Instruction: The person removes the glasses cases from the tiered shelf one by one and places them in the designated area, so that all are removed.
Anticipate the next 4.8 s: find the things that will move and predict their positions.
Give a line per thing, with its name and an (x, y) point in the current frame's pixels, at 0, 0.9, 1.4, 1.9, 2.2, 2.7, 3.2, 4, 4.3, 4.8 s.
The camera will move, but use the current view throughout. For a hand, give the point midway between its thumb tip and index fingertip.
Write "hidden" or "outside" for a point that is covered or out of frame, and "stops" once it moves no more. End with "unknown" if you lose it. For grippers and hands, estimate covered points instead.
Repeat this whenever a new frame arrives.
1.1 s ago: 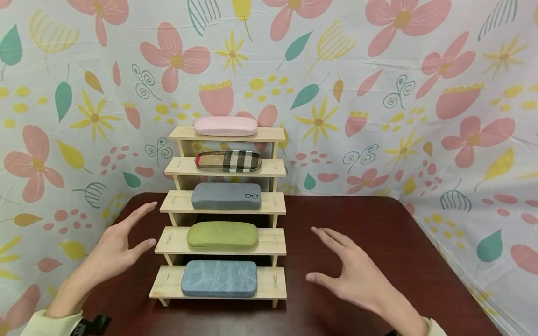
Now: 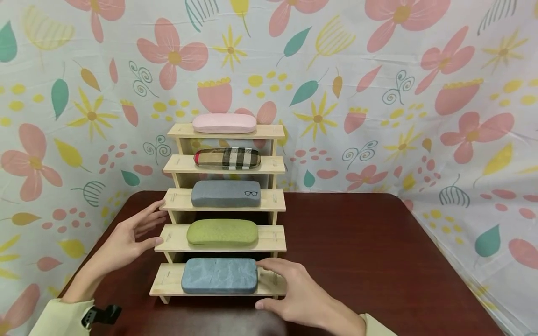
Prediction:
light blue textured glasses case: (219, 276) (219, 276) (223, 277) (224, 278) (225, 278) (227, 279) (237, 280) (262, 265) (276, 253) (300, 238)
right hand: (264, 283) (254, 274) (256, 276) (255, 276) (257, 277) (257, 280) (266, 278) (293, 263) (307, 253) (332, 237)

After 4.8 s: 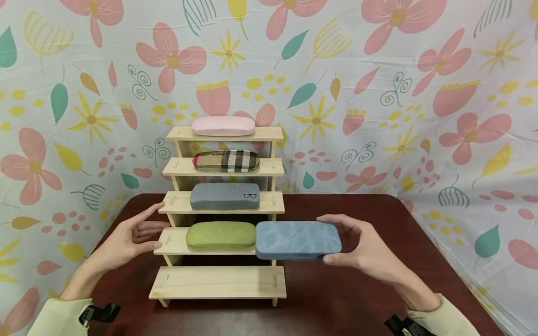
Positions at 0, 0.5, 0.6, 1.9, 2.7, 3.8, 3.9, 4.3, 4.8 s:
light blue textured glasses case: (298, 240) (320, 230) (324, 228) (324, 224) (322, 223) (321, 218) (321, 218) (320, 214) (320, 213)
right hand: (331, 238) (352, 228) (355, 226) (350, 221) (346, 220) (342, 215) (342, 214) (343, 212) (343, 210)

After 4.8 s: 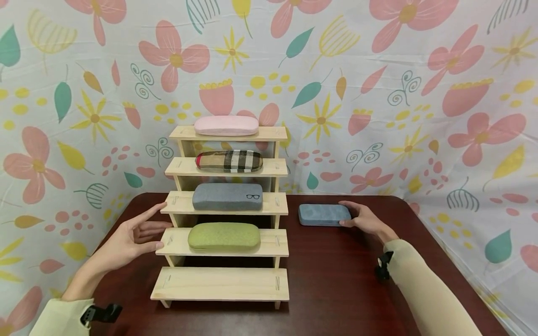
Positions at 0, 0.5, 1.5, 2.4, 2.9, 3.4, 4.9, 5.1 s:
right hand: (348, 211) (348, 211) (351, 222) (320, 249) (289, 245) (264, 240) (251, 237) (252, 238)

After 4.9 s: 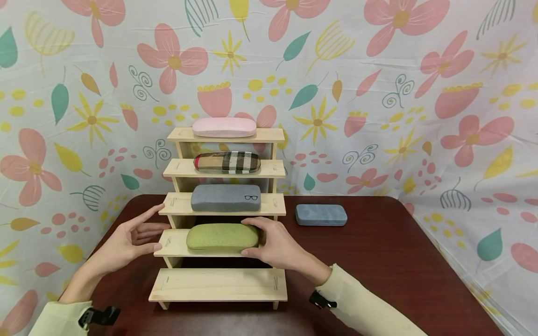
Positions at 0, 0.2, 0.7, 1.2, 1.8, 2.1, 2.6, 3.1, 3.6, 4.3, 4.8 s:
olive green glasses case: (223, 237) (224, 239) (227, 240) (230, 242) (230, 242) (232, 244) (237, 247) (244, 249) (254, 248) (282, 242) (308, 237)
right hand: (250, 238) (251, 239) (253, 240) (255, 243) (254, 243) (256, 243) (263, 245) (270, 247) (279, 247) (309, 242) (336, 236)

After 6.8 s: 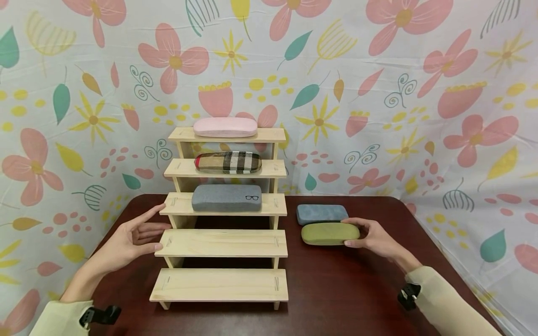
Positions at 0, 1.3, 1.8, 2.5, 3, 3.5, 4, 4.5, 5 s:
olive green glasses case: (330, 233) (330, 234) (330, 234) (330, 234) (329, 234) (316, 240) stops
right hand: (353, 232) (351, 231) (351, 231) (351, 231) (352, 231) (353, 230) (328, 227) (289, 207) (264, 197)

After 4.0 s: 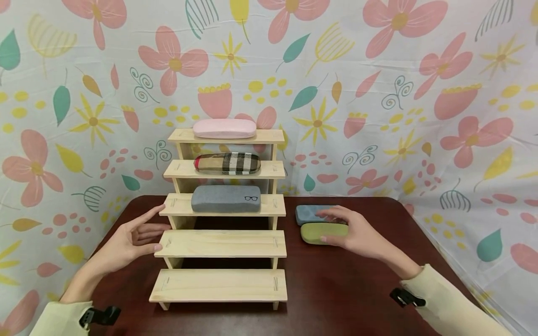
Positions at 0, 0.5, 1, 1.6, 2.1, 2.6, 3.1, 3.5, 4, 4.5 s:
gray glasses case with glasses logo: (226, 199) (226, 199) (226, 199) (226, 198) (227, 199) (232, 201) (232, 201) (234, 202) (243, 204) (254, 208)
right hand: (326, 227) (288, 207) (263, 198) (256, 195) (256, 196) (261, 199) (259, 198) (260, 199) (269, 201) (282, 205)

